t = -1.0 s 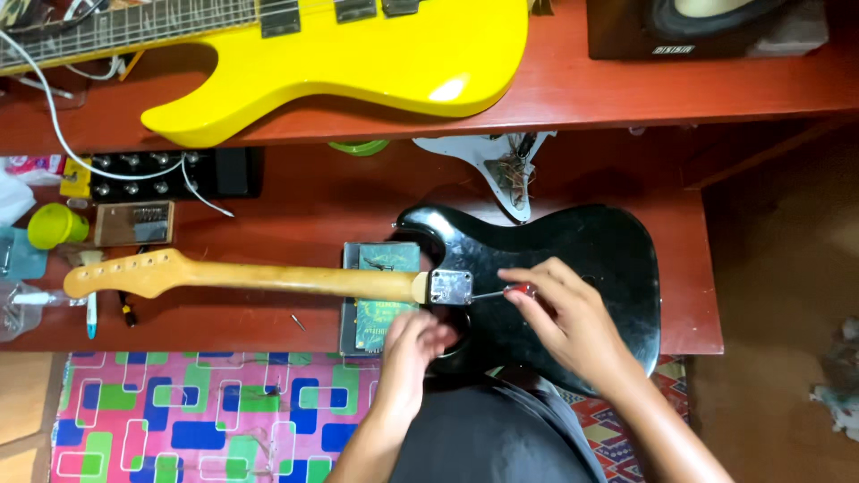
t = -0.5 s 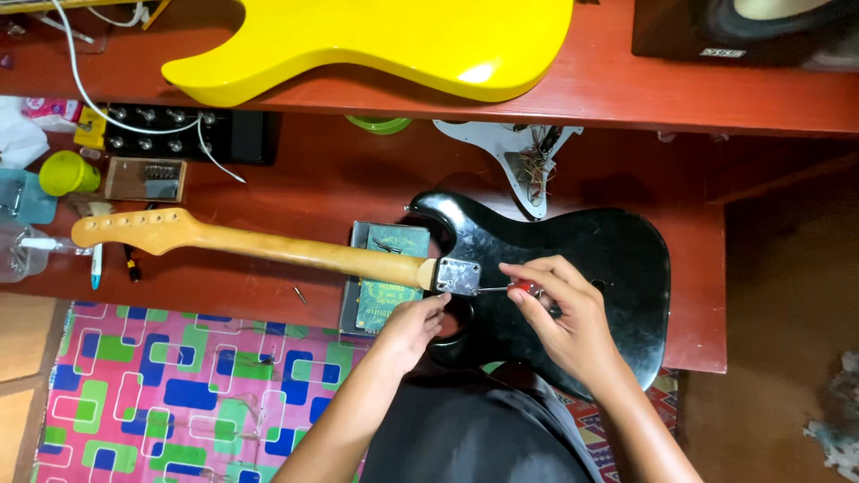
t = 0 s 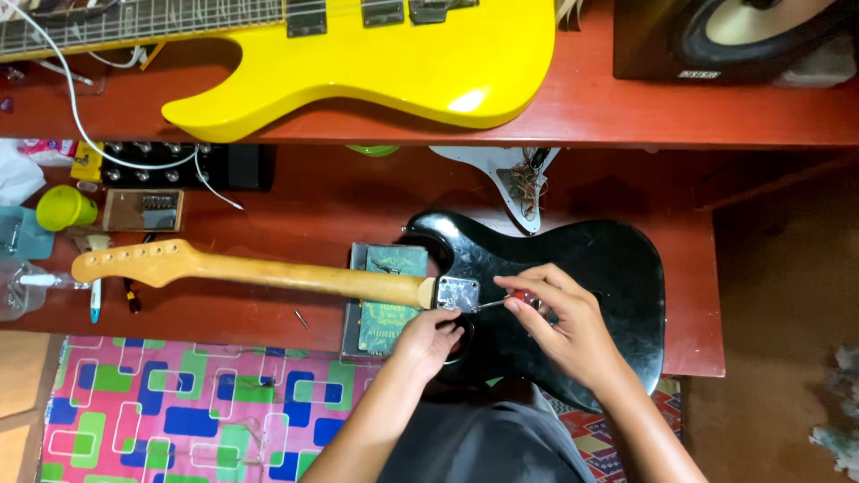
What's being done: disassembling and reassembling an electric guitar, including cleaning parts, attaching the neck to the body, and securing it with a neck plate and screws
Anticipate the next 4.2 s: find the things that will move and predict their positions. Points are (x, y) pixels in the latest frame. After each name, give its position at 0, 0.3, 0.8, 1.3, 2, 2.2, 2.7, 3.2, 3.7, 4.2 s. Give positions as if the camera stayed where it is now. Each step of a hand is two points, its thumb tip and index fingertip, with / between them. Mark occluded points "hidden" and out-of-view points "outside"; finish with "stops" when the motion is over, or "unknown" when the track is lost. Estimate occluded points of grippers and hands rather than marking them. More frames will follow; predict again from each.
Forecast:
right hand: (510, 303)/(500, 282) (510, 302)/(505, 282) (521, 307)/(502, 284) (534, 339)/(540, 316) (527, 310)/(526, 308) (535, 311)/(547, 306) (525, 308)/(547, 305) (524, 302)/(552, 306) (531, 304)/(546, 290) (525, 309)/(534, 295)

